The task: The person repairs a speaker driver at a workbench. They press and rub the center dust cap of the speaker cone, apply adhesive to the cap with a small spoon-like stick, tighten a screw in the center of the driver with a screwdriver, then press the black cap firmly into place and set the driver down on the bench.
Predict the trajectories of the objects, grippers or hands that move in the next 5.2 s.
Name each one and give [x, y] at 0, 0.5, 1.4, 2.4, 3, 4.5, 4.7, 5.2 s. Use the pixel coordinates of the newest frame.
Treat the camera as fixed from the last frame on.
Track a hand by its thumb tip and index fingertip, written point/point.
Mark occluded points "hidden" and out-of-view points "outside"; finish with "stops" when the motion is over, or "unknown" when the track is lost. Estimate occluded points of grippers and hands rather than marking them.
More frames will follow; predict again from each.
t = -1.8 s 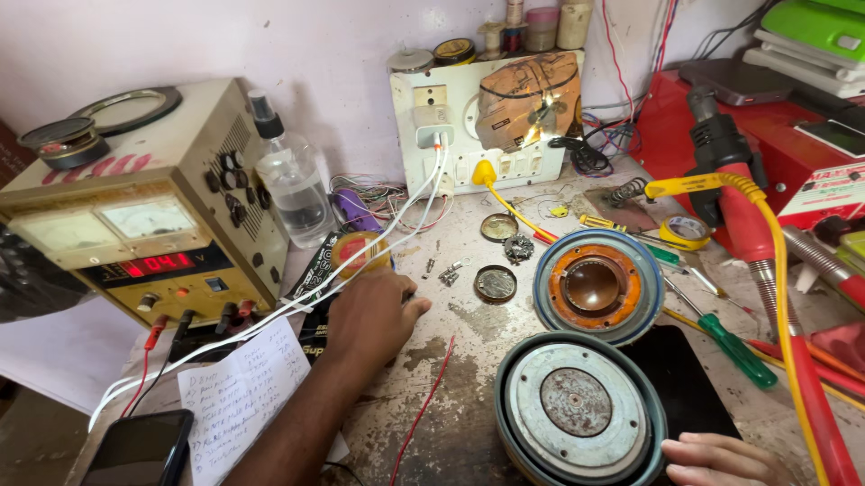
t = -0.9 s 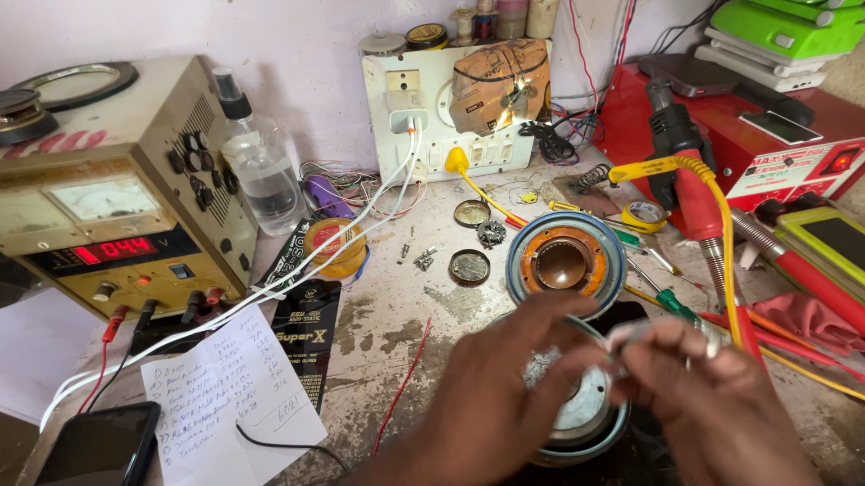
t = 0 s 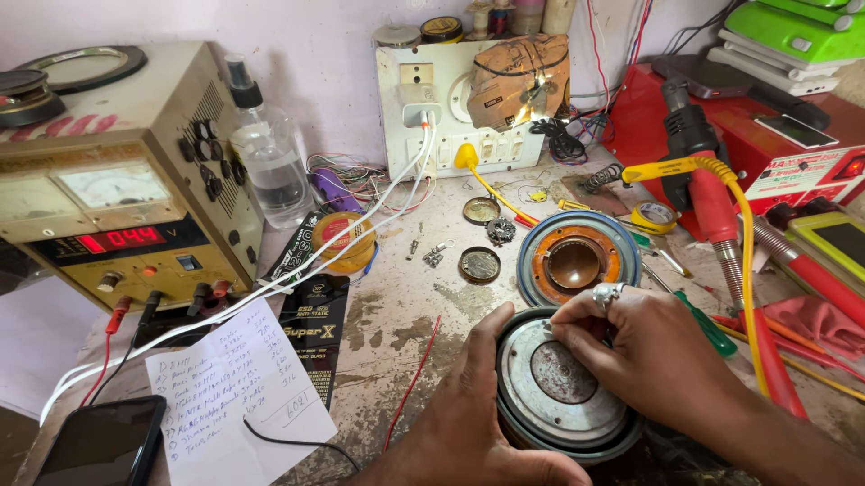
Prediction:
left hand: [576, 482]/[498, 307] [579, 485]/[508, 326] outside/[510, 322] outside/[511, 321] outside/[511, 319] [569, 485]/[507, 327] stops
right hand: [557, 336]/[562, 322] [541, 346]/[544, 334] [539, 349]/[533, 336] [551, 389]/[548, 386] [557, 377]/[562, 379] [583, 377]/[584, 371] [582, 371]/[577, 355] [534, 353]/[540, 344]

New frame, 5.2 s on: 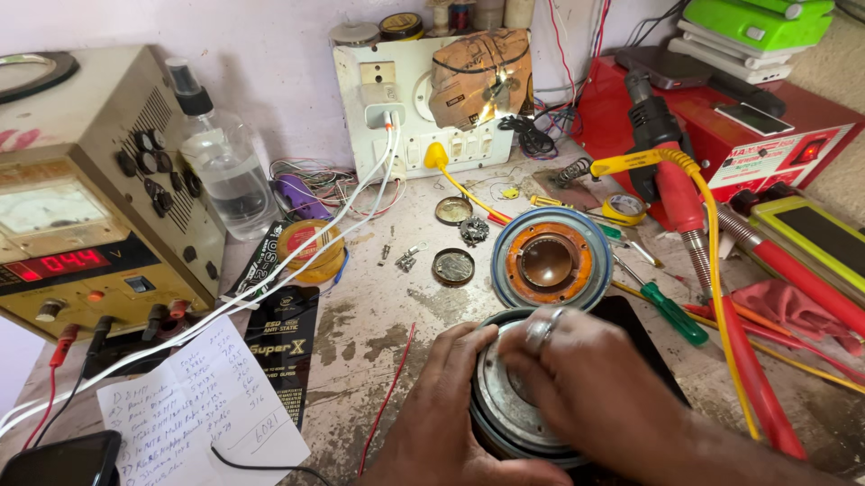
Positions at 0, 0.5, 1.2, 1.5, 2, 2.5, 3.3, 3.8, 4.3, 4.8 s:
right hand: [514, 353]/[519, 344] [511, 339]/[513, 330] [516, 359]/[510, 346] [518, 396]/[515, 387] [525, 377]/[521, 367] [524, 352]/[529, 347] [515, 360]/[526, 354] [513, 354]/[527, 351] [540, 375]/[554, 373] [575, 394]/[578, 388]

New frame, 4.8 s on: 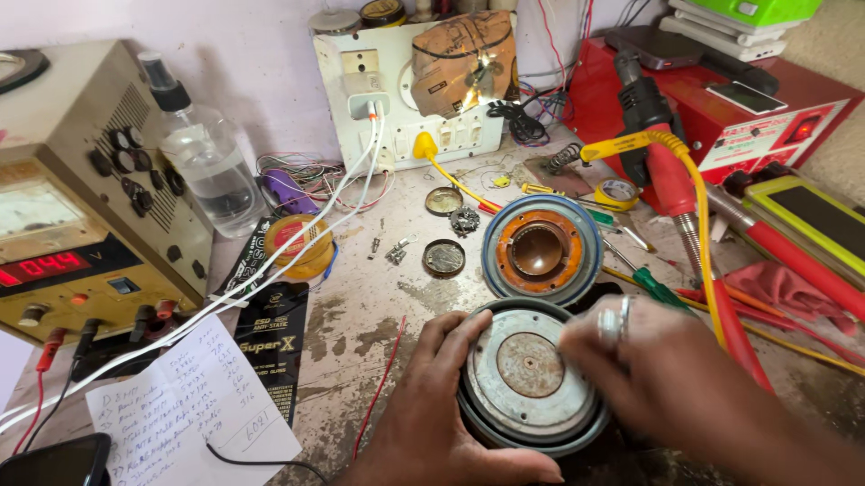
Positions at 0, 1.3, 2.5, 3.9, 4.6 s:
left hand: [546, 480]/[478, 316] [548, 470]/[474, 327] [555, 471]/[473, 326] [531, 476]/[489, 310] [524, 481]/[494, 311]
right hand: [570, 382]/[572, 376] [537, 336]/[539, 321] [554, 314]/[531, 294] [486, 329]/[494, 320] [496, 359]/[499, 346]

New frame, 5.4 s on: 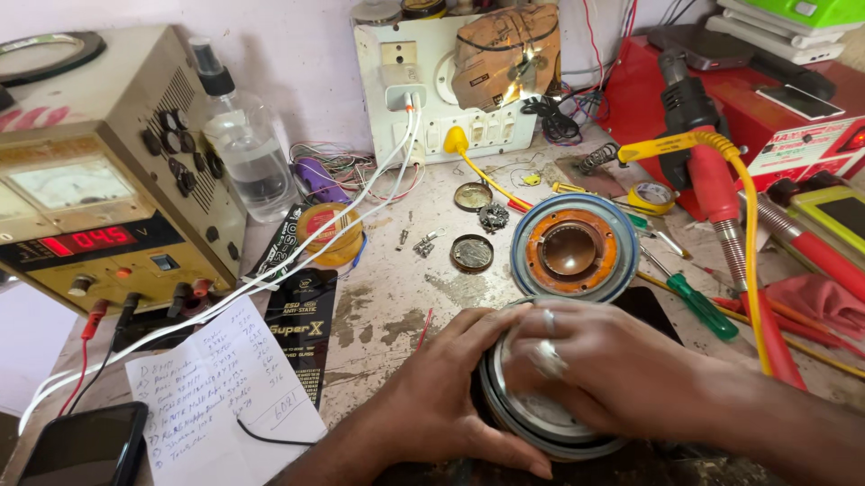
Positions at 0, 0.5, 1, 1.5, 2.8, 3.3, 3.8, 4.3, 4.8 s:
left hand: [533, 478]/[523, 310] [530, 476]/[525, 311] [525, 471]/[520, 309] [526, 471]/[521, 306] [537, 473]/[495, 323] [536, 474]/[493, 325] [543, 471]/[502, 324] [541, 475]/[505, 324] [538, 475]/[492, 327]
right hand: [537, 393]/[523, 386] [584, 418]/[570, 407] [613, 414]/[593, 413] [644, 407]/[622, 398] [585, 366]/[590, 361] [543, 331]/[563, 339] [537, 345]/[555, 350] [535, 339]/[547, 338] [532, 332]/[539, 326]

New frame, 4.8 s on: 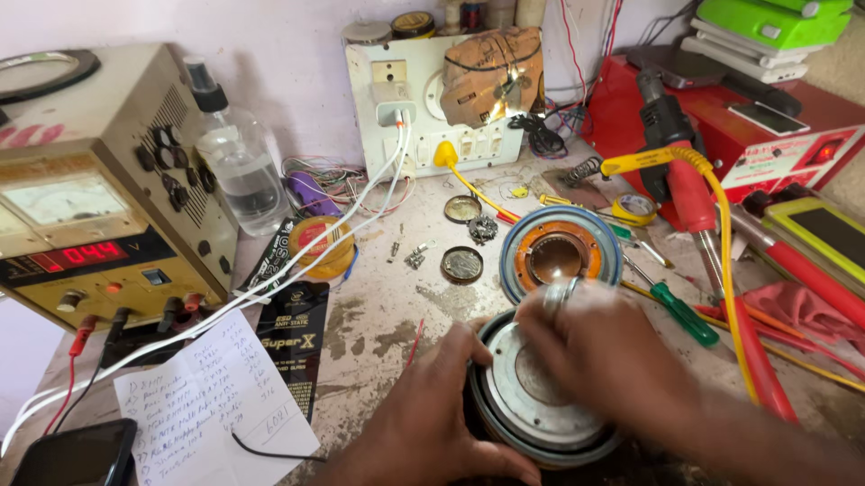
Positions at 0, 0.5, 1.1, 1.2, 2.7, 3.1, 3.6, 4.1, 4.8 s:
left hand: [530, 484]/[483, 337] [533, 482]/[466, 297] [528, 481]/[497, 331] [526, 485]/[493, 336] [528, 480]/[470, 326] [529, 485]/[467, 301] [531, 485]/[498, 334] [533, 484]/[490, 341] [536, 484]/[506, 325]
right hand: [523, 341]/[529, 335] [509, 353]/[525, 351] [540, 354]/[555, 354] [546, 338]/[563, 349] [543, 335]/[564, 352] [520, 343]/[535, 343] [551, 357]/[578, 366] [515, 337]/[532, 341] [529, 422]/[528, 406]

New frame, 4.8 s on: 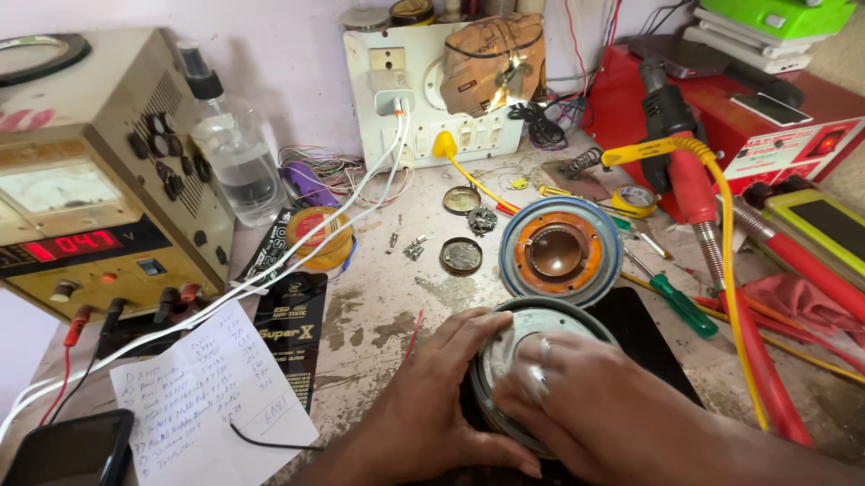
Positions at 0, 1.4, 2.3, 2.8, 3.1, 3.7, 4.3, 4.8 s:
left hand: [534, 474]/[505, 316] [529, 470]/[482, 317] [534, 467]/[471, 307] [533, 470]/[495, 323] stops
right hand: [527, 412]/[526, 397] [567, 344]/[591, 353] [501, 371]/[509, 364] [530, 337]/[555, 349] [530, 332]/[543, 323] [511, 351]/[540, 361] [555, 378]/[575, 379] [539, 344]/[567, 352]

